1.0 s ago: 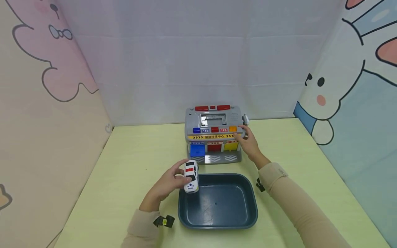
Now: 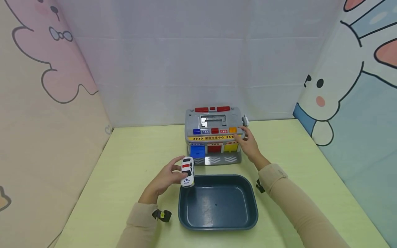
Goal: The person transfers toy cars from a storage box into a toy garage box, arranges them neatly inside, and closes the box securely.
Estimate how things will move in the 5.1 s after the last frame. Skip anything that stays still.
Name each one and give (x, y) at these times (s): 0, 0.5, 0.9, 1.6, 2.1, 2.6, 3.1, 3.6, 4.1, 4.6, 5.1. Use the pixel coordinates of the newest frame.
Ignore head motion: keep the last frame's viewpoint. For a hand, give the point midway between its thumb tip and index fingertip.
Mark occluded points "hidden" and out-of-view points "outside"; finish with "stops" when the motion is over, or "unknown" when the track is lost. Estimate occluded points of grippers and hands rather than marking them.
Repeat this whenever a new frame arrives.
white toy police car: (187, 172) (185, 172) (184, 170) (186, 165) (189, 164) (192, 164) (194, 164) (196, 164) (198, 165) stops
left hand: (186, 165) (183, 166) (181, 163) (183, 159) (186, 158) (189, 158) (192, 158) (192, 159) (192, 158) stops

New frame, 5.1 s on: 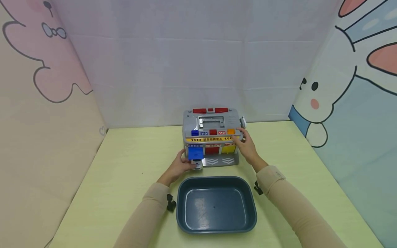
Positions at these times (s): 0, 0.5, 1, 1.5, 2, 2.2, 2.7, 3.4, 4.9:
left hand: (190, 157) (189, 158) (189, 157) (189, 155) (188, 154) (188, 153) (188, 152) (187, 152) (189, 141)

